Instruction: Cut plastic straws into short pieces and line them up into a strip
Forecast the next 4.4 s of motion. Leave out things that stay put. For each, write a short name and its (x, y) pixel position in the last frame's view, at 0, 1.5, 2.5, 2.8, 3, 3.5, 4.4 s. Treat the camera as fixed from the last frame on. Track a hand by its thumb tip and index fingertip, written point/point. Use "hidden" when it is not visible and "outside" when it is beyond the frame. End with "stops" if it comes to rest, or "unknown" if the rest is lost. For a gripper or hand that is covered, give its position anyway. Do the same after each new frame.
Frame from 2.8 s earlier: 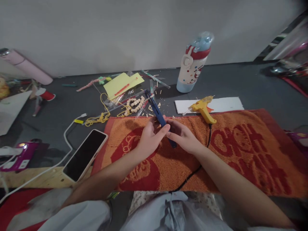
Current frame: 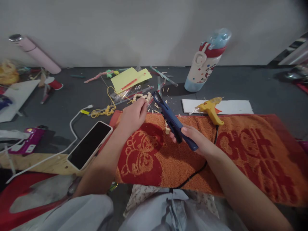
dark blue cutting pliers: (172, 119) (166, 120) (165, 121) (164, 121) (164, 121) (167, 117) (165, 116)
short beige straw piece: hidden (150, 102) (153, 100) (153, 101) (153, 100) (159, 96) (158, 97)
left hand: (147, 105)/(147, 108) (148, 104)/(148, 107) (147, 104)/(150, 106) (147, 104)/(150, 106) (147, 104)/(149, 106) (168, 120)/(168, 120) (177, 126)/(169, 120)
right hand: (180, 129)/(172, 135) (175, 131)/(173, 137) (170, 134)/(166, 135) (171, 134)/(167, 137) (171, 134)/(167, 136) (172, 131)/(166, 130) (171, 132)/(163, 124)

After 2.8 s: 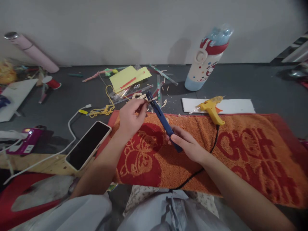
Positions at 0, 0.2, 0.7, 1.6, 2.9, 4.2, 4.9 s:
dark blue cutting pliers: (164, 121) (164, 121) (166, 116) (164, 116) (182, 142) (180, 146) (177, 145)
short beige straw piece: (152, 100) (152, 100) (158, 95) (157, 96) (176, 119) (175, 124) (173, 122)
left hand: (146, 104)/(148, 106) (146, 104)/(148, 105) (167, 120)/(167, 120) (176, 127)/(169, 120) (156, 118)/(160, 118) (158, 122)/(162, 122) (167, 125)/(168, 122)
right hand: (170, 135)/(167, 137) (170, 134)/(167, 136) (172, 131)/(165, 131) (171, 133)/(162, 124) (184, 152)/(184, 160) (181, 156)/(181, 164) (179, 158)/(177, 162)

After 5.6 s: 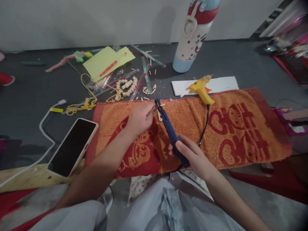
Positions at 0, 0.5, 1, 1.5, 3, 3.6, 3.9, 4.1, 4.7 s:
dark blue cutting pliers: (170, 130) (173, 130) (173, 131) (174, 131) (172, 130) (164, 112) (157, 105) stops
left hand: (156, 108)/(157, 110) (159, 105)/(153, 116) (159, 106)/(158, 112) (159, 106)/(155, 112) (161, 108)/(152, 117) (155, 101)/(154, 103) (163, 107)/(158, 104) (165, 107)/(158, 104) (166, 108)/(157, 105)
right hand: (175, 141)/(171, 147) (179, 141)/(174, 150) (180, 142)/(172, 149) (182, 140)/(176, 150) (178, 140)/(175, 149) (167, 121)/(165, 129) (160, 116)/(154, 117) stops

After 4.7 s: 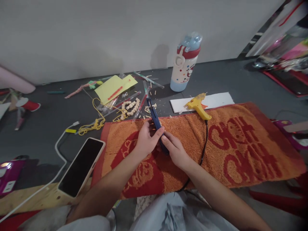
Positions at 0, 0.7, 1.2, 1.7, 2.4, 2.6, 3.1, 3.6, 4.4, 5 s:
dark blue cutting pliers: (157, 124) (160, 117) (161, 100) (157, 104) (155, 108) stops
short beige straw piece: hidden hidden (149, 87) (148, 89) (147, 93) (147, 92) (147, 92) (148, 91) hidden hidden
left hand: (166, 127)/(158, 124) (154, 116)/(157, 117) (143, 92)/(142, 90) (143, 91)/(142, 89) (142, 91)/(147, 95) (143, 90)/(146, 95) (142, 90)/(147, 95) (144, 91)/(146, 100) (144, 89)/(151, 91) (144, 89)/(150, 94)
right hand: (160, 136)/(155, 137) (165, 126)/(160, 133) (165, 103)/(161, 113) (162, 109)/(157, 118) (161, 113)/(155, 118) (161, 113)/(155, 118) (161, 115)/(155, 117) (160, 120)/(159, 113) stops

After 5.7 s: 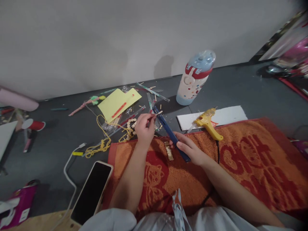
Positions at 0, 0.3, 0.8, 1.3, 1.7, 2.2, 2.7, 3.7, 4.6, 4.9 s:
dark blue cutting pliers: (170, 133) (169, 133) (168, 134) (168, 134) (167, 133) (167, 132) (166, 131) (166, 131) (175, 123) (171, 124)
short beige straw piece: (158, 114) (158, 114) (158, 115) (158, 115) (156, 112) (155, 112) (155, 113) (155, 113) (167, 103) (163, 105)
left hand: (154, 117)/(155, 117) (154, 117)/(155, 119) (153, 118)/(155, 120) (154, 118)/(155, 123) (153, 117)/(153, 120) (151, 118)/(152, 118) (150, 118)/(151, 118) (149, 118)/(153, 121) (178, 127)/(173, 119) (179, 131)/(174, 122)
right hand: (176, 142)/(166, 136) (174, 143)/(166, 136) (172, 146)/(168, 135) (173, 148)/(170, 132) (173, 147)/(170, 134) (173, 144)/(169, 134) (173, 143)/(169, 134) (173, 142)/(170, 133) (179, 135)/(171, 127) (178, 138)/(171, 127)

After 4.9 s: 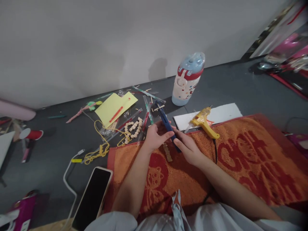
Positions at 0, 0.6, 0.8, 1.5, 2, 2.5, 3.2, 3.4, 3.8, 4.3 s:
dark blue cutting pliers: (167, 126) (167, 126) (167, 125) (163, 131) stops
short beige straw piece: (159, 108) (159, 107) (159, 107) (152, 114) stops
left hand: (175, 132)/(170, 123) (175, 133)/(170, 124) (175, 132)/(170, 123) (149, 118)/(149, 118) (151, 117)/(149, 120) (149, 118)/(150, 119) stops
right hand: (174, 140)/(167, 129) (174, 140)/(167, 129) (174, 138)/(168, 128) (169, 143)/(167, 132) (169, 143)/(166, 133) (170, 142)/(166, 133) (171, 143)/(167, 133) (171, 142)/(167, 133) (171, 142)/(166, 134) (171, 141)/(166, 138)

